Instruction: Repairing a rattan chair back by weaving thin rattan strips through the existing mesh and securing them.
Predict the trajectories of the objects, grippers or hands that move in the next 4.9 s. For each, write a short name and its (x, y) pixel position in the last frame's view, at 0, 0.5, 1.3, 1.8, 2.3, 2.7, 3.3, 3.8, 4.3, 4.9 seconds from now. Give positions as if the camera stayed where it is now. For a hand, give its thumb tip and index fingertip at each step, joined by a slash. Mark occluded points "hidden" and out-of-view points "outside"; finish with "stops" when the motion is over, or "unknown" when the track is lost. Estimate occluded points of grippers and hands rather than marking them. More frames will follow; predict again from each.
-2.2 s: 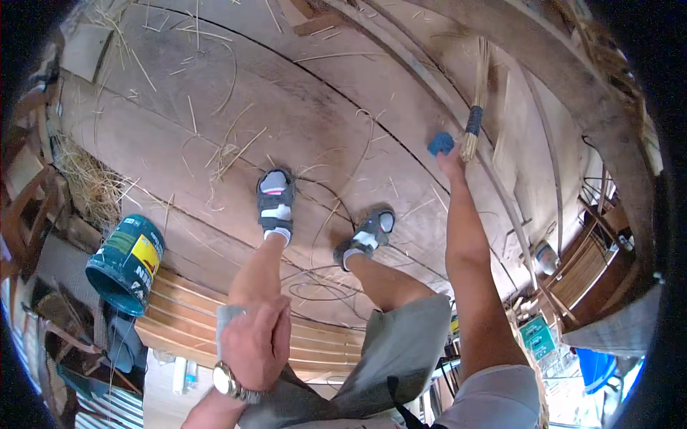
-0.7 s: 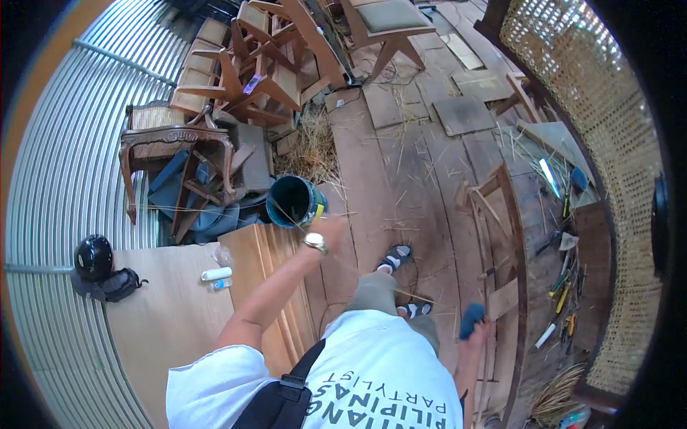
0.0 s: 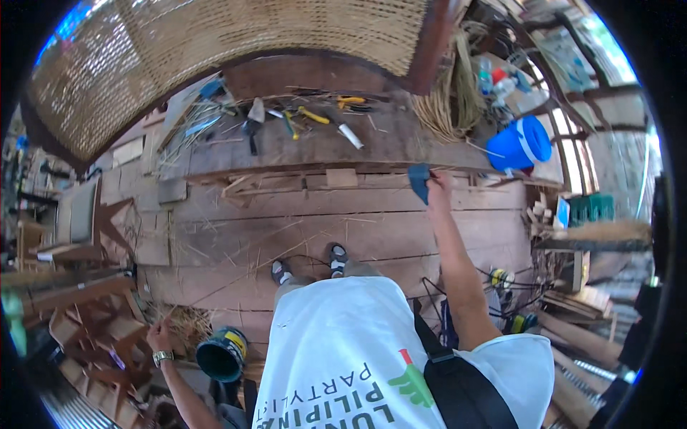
blue sponge pad: (420, 181) (323, 219) (302, 223) (431, 192) (238, 260) (220, 233) (350, 198) (299, 223) (363, 188) (387, 126)
thin rattan strip: (258, 268) (309, 230) (328, 198) (285, 232) (198, 214) (196, 246) (256, 242) (303, 219) (219, 255) (204, 234)
left hand: (161, 311)/(160, 307) (289, 235)/(284, 239) (230, 247)/(227, 234) (170, 275)/(173, 280) (169, 222)/(171, 222) (190, 240)/(191, 242) (121, 281)/(124, 284) (228, 241)/(231, 229) (208, 263)/(213, 271) (208, 274)/(211, 270)
right hand: (398, 182)/(399, 176) (313, 211)/(314, 211) (284, 213)/(285, 213) (377, 196)/(374, 193) (211, 255)/(213, 248) (194, 237)/(198, 225) (330, 187)/(324, 185) (278, 216)/(276, 210) (328, 187)/(338, 180) (309, 123)/(318, 119)

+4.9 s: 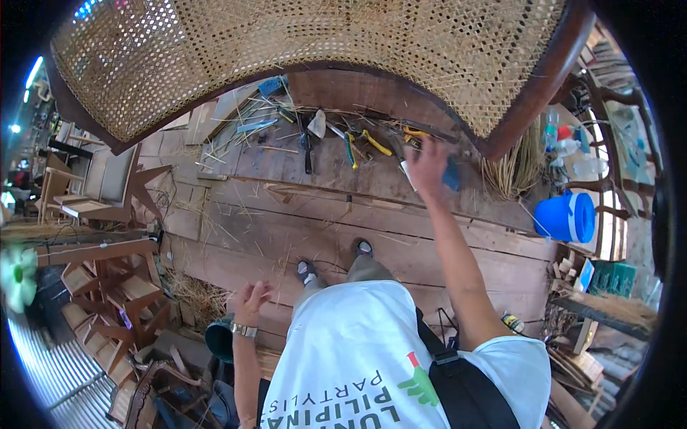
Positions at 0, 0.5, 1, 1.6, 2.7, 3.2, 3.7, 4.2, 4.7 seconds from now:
yellow-handled pruning shears: (350, 148) (361, 136) (357, 233) (342, 245) (392, 163) stops
thin rattan strip: (246, 256) (234, 240) (285, 226) (302, 224) (311, 232) (367, 243) (455, 236) hidden hidden
left hand: (242, 287)/(245, 282) (218, 261)/(232, 262) (263, 240)/(268, 232) (280, 239)/(283, 243) (164, 206)/(161, 202) (205, 195)/(211, 197) (151, 181)/(152, 170) (413, 195)/(413, 196) (494, 191)/(488, 195)
right hand: (374, 158)/(383, 152) (329, 154)/(323, 148) (349, 249)/(329, 232) (326, 270)/(311, 245) (335, 239)/(330, 240) (466, 255)/(465, 251) (562, 209)/(562, 205) (528, 172)/(530, 171) (509, 156)/(521, 152)

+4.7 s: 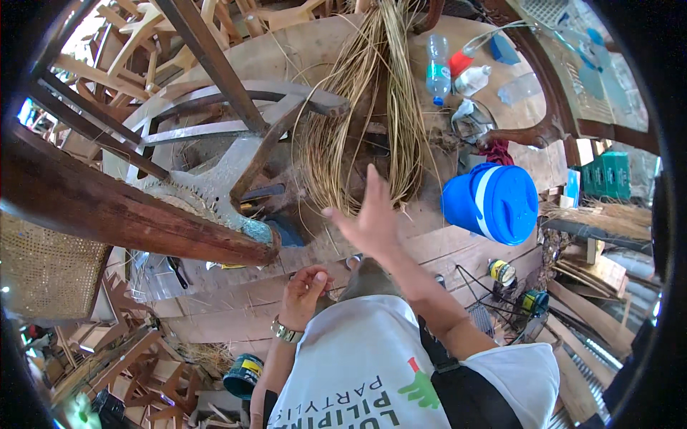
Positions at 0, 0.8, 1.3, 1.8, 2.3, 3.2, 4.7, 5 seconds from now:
thin rattan strip: hidden (360, 148) (364, 153) (368, 153) (387, 160) (359, 152) (367, 139) (387, 159)
left hand: (303, 274)/(306, 271) (344, 210)/(345, 208) (345, 194)/(340, 190) (352, 198)/(348, 193) (353, 191)/(347, 180) (349, 165)/(347, 165) (361, 174)/(353, 160) (372, 177)/(369, 172)
right hand: (319, 201)/(345, 175) (373, 200)/(371, 197) (378, 200)/(374, 196) (378, 200)/(375, 196) (382, 199)/(379, 197) (381, 201)/(374, 194) (379, 204)/(374, 200) (375, 204)/(372, 197)

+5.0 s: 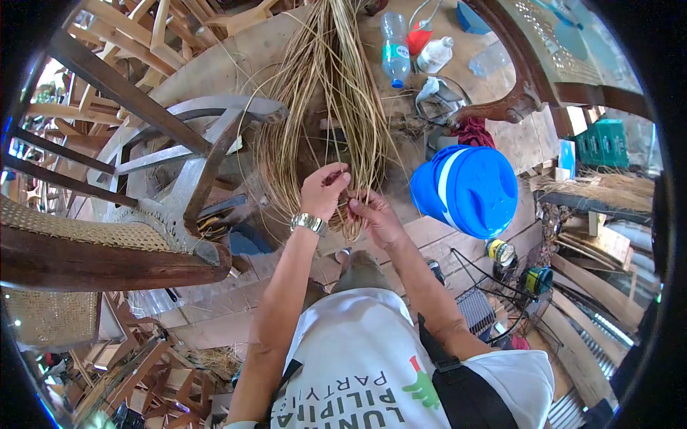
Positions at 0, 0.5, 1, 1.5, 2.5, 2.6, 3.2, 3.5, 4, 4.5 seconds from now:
thin rattan strip: (346, 156) (313, 151) (304, 170) (288, 210) (269, 368) (266, 379) (215, 370) (221, 375) (236, 369) (233, 367)
left hand: (327, 178)/(325, 172) (281, 181)/(276, 168) (290, 208)/(295, 196) (273, 261)/(280, 262) (245, 400)/(246, 396) (248, 400)/(248, 402) (228, 393)/(230, 389) (217, 405)/(220, 404) (229, 387)/(229, 384) (210, 399)/(213, 399)
right hand: (333, 206)/(330, 199) (337, 208)/(333, 201) (339, 206)/(336, 201) (341, 206)/(335, 199) (269, 298)/(269, 295) (249, 352)/(250, 350) (218, 402)/(213, 392) (232, 362)/(234, 358) (240, 371)/(217, 359) (255, 339)/(258, 337)

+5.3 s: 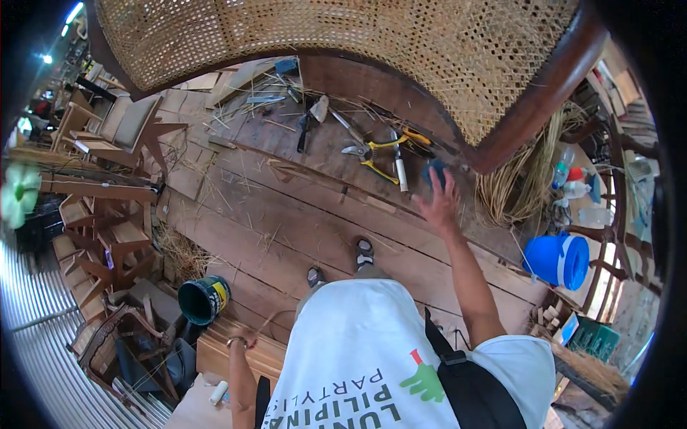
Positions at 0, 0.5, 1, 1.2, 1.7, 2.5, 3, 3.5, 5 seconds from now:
blue sponge pad: (434, 174) (378, 242) (342, 271) (349, 263) (315, 260) (342, 273) (324, 282) (392, 244) (378, 255)
thin rattan strip: (270, 319) (307, 220) (297, 215) (315, 227) (327, 248) (307, 258) (332, 262) (293, 298) (307, 288)
left hand: (235, 328)/(233, 331) (292, 239)/(296, 239) (289, 233)/(288, 230) (290, 247)/(293, 244) (282, 271)/(282, 270) (282, 269)/(283, 277) (302, 280)/(300, 286) (208, 330)/(205, 331) (254, 304)/(252, 301)
right hand: (383, 208)/(383, 194) (365, 235)/(354, 227) (317, 276)/(322, 266) (327, 267)/(320, 253) (294, 267)/(294, 256) (320, 272)/(310, 268) (301, 277)/(298, 271) (372, 236)/(368, 237) (361, 246)/(363, 245)

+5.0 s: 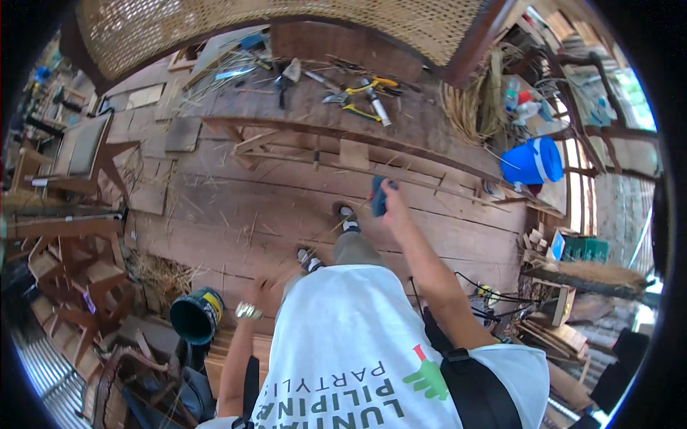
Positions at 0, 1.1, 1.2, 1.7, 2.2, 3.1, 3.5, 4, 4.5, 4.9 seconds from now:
blue sponge pad: (379, 195) (418, 108) stops
thin rattan strip: (320, 241) (331, 199) (328, 199) (325, 198) (310, 197) (326, 173) (357, 168) (261, 183) (336, 178) (337, 175)
left hand: (265, 279)/(261, 277) (311, 215)/(310, 218) (281, 224)/(275, 227) (183, 239)/(175, 248) (167, 226)/(159, 232) (171, 175)/(165, 182) (179, 156)/(171, 161) (225, 177)/(225, 176) (233, 186)/(232, 190) (201, 186)/(197, 191)
right hand: (366, 182)/(366, 183) (330, 202)/(320, 197) (349, 198)/(345, 200) (424, 176)/(427, 178) (425, 183)/(432, 186) (461, 199)/(464, 193) (477, 196)/(482, 189) (437, 183)/(446, 171) (401, 177)/(404, 182) (439, 179)/(444, 183)

